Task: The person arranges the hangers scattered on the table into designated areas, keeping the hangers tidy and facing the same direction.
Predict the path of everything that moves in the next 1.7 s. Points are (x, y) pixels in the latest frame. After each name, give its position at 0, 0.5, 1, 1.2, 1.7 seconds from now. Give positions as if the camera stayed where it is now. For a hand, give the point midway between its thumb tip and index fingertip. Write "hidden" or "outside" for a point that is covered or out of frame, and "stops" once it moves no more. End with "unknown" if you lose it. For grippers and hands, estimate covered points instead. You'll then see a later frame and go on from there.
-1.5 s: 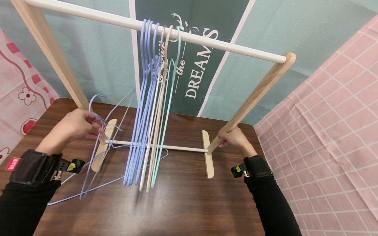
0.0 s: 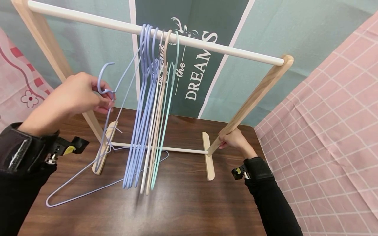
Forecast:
light blue hanger: (115, 108) (119, 101) (125, 92) (127, 88) (133, 85)
left hand: (114, 100) (119, 92) (128, 84) (131, 79) (138, 72)

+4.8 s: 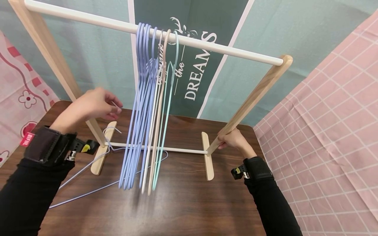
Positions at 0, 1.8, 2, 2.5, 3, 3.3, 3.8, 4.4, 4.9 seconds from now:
light blue hanger: (106, 171) hidden (107, 170) (109, 174) (112, 174) (113, 174) (110, 173) (103, 168) (99, 162)

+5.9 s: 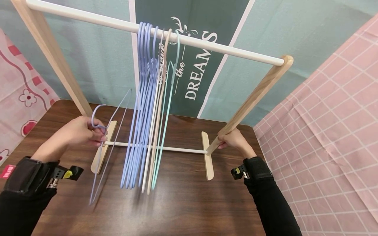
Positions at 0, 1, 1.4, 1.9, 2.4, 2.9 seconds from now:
light blue hanger: (106, 143) (115, 121) (119, 113) (122, 104) (124, 96) (128, 87)
left hand: (106, 138) (117, 113) (120, 102) (124, 93) (125, 86) (131, 77)

